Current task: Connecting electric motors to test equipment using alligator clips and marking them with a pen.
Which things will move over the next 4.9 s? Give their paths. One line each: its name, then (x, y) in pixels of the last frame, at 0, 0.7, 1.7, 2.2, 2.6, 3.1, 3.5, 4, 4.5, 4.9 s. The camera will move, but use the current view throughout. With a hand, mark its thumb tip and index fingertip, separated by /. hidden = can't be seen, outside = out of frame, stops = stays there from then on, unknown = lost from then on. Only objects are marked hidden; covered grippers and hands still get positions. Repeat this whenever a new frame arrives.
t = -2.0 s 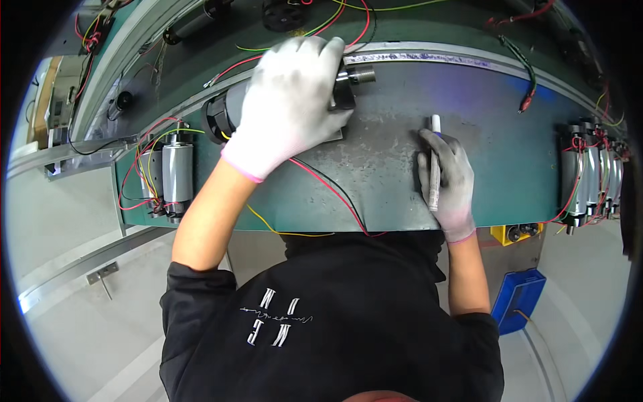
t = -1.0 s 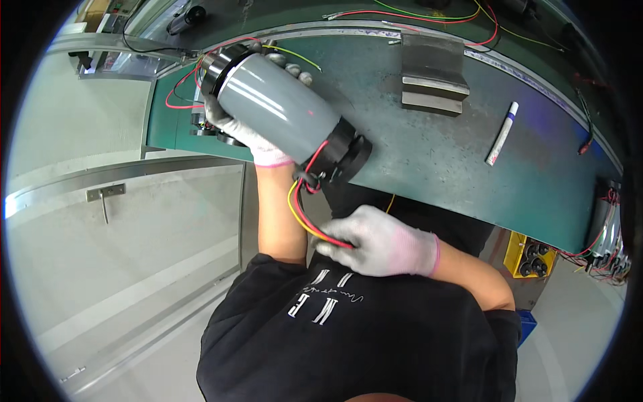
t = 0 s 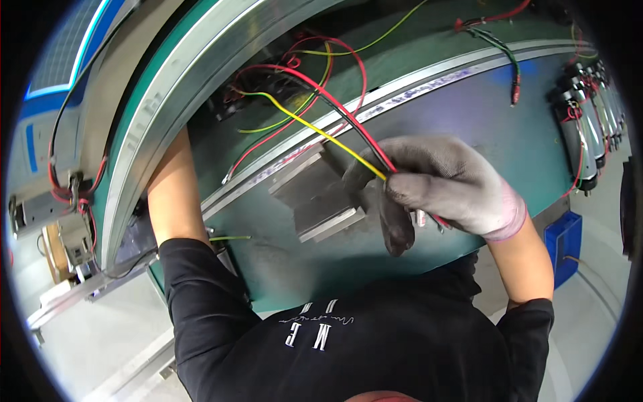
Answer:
grey electric motor with wires: (219, 92) (247, 76) stops
grey electric motor with wires: hidden hidden (521, 329) (414, 325) (403, 309) (400, 396) (334, 233) (303, 199) (295, 203) (295, 203)
left hand: (160, 57)/(167, 54) (188, 156)/(181, 148) (499, 285)/(513, 243) (364, 371)/(363, 318) (342, 355)/(324, 315) outside (262, 274)/(260, 243) (335, 239)/(309, 196) (450, 278)/(440, 269) (503, 265)/(505, 253)
right hand: (380, 180)/(344, 178) (457, 8)/(465, 9) (548, 341)/(495, 326) (515, 310)/(425, 303) (453, 342)/(453, 271) (468, 386)/outside (379, 243)/(382, 189) (352, 283)/(347, 266) (495, 266)/(486, 258) (535, 94)/(516, 68)

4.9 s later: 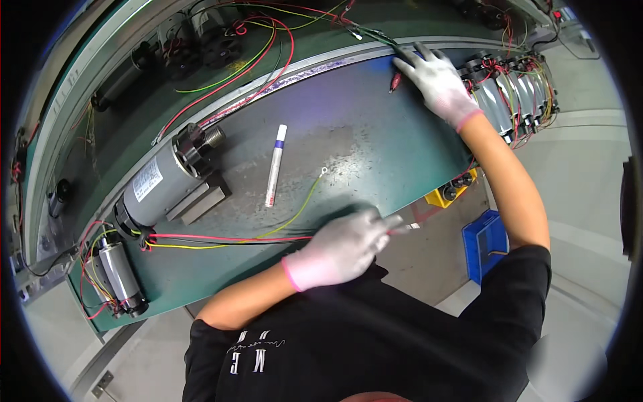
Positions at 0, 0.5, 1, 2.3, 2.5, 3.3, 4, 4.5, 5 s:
red and black alligator clip leads: (396, 81) (345, 150) (338, 190) (322, 217) (330, 193) (350, 175) stops
left hand: (389, 244)/(391, 233) (287, 199)/(301, 188) (282, 230)/(297, 229) (305, 233)/(306, 230) (264, 212)/(253, 181) (182, 129)/(174, 125) (184, 136)/(171, 152) (187, 137)/(175, 153) (192, 139)/(177, 153)
right hand: (425, 83)/(404, 61) (370, 157)/(356, 133) (369, 198)/(345, 175) (350, 221)/(347, 201) (355, 199)/(348, 180) unknown

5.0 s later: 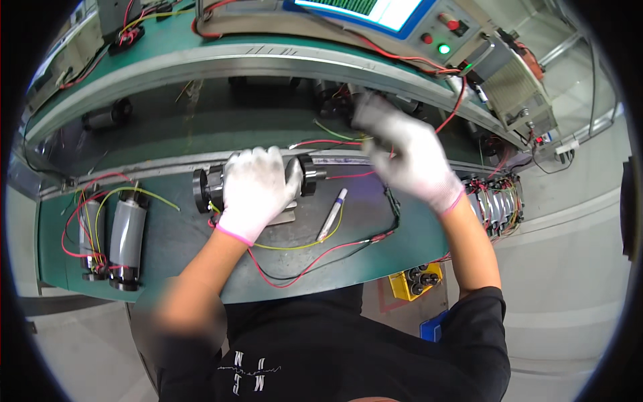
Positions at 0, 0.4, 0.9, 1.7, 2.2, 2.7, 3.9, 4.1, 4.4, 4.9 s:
white marker pen: (333, 215) (333, 215) (333, 215) (333, 215) (333, 230) (342, 233) (179, 186) (182, 183) (148, 174) (330, 230)
white pen cap: (343, 194) (343, 194) (343, 194) hidden hidden hidden (225, 261) (225, 257) (237, 233) (319, 252)
red and black alligator clip leads: (380, 237) (380, 237) (376, 239) (412, 197) stops
left hand: (295, 164)/(271, 167) (292, 167)/(268, 169) (287, 171)/(263, 170) (296, 191)/(287, 160) (296, 187)/(299, 155) (292, 242)/(288, 217) (195, 264)/(196, 250) (200, 263)/(198, 249) (198, 248)/(196, 231) (298, 268)/(286, 243)
right hand: (375, 143)/(370, 114) (408, 86)/(420, 40) (391, 240)/(382, 223) (336, 188)/(330, 168) (335, 203)/(337, 177) (328, 201)/(314, 198) (198, 201)/(205, 192) (200, 195)/(207, 187) (177, 190)/(187, 179) (303, 264)/(309, 232)

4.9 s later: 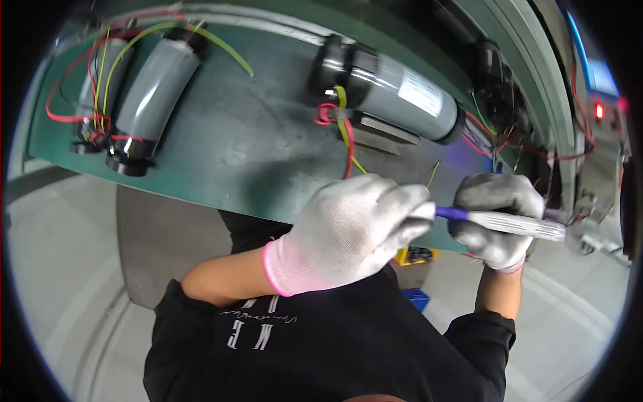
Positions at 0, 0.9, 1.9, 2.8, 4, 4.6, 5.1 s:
grey electric motor with wires: (392, 92) (390, 99) (267, 105) outside (413, 5) stops
grey electric motor with wires: hidden hidden hidden hidden hidden (534, 205) (560, 341)
white marker pen: (497, 222) (448, 215) (454, 202) stops
white pen cap: (422, 211) (451, 186) (468, 192) stops
left hand: (414, 228)/(421, 195) (402, 124)/(445, 95) (217, 27)/(276, 19) outside outside (306, 127)/(308, 125) (557, 338)/(593, 307)
right hand: (441, 236)/(459, 202) (444, 202)/(450, 193) (285, 242)/(293, 228) (480, 190)/(454, 182) (513, 125)/(516, 121) (536, 206)/(530, 203) (542, 349)/(579, 355)

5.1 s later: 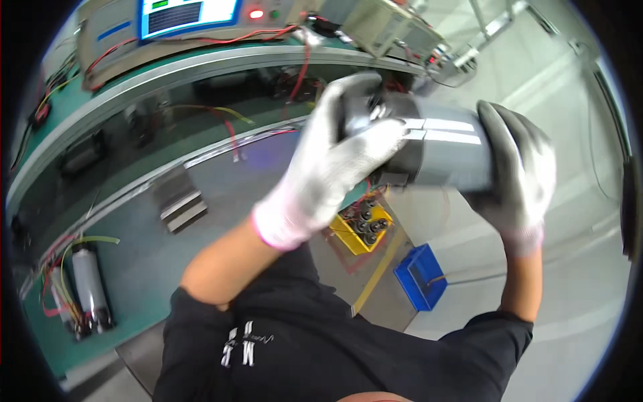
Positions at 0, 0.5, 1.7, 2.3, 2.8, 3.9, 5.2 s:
grey electric motor with wires: (437, 144) (333, 283) (162, 188) stops
red and black alligator clip leads: (311, 158) (311, 158) (311, 158) (311, 158) (294, 173) (277, 193) (253, 189)
left hand: (378, 155)/(360, 85) (267, 372)/(237, 294) (155, 229)/(131, 197) (332, 270)/(331, 268) (249, 202)/(255, 202) (240, 211)/(246, 213) (204, 190)/(201, 170)
right hand: (467, 171)/(490, 111) (490, 217)/(486, 180) (221, 254)/(224, 247) (332, 172)/(316, 158) (308, 174)/(295, 160) (294, 195)/(278, 181) (265, 192)/(255, 182)

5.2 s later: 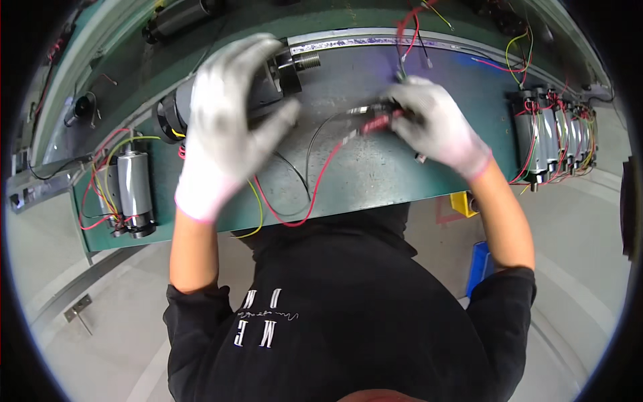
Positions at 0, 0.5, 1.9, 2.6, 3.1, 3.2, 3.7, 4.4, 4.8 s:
red and black alligator clip leads: (378, 120) (414, 131) (414, 131) (414, 131) (414, 131) (414, 131) (414, 131) (412, 133) (423, 70)
left hand: (294, 106)/(293, 75) (290, 42)/(277, 33) (268, 42)/(242, 59) unknown
right hand: (394, 127)/(384, 107) (433, 16)/outside (335, 116)/(339, 105) (344, 115)/(339, 106) (359, 87)/(336, 73) (384, 20)/outside unknown

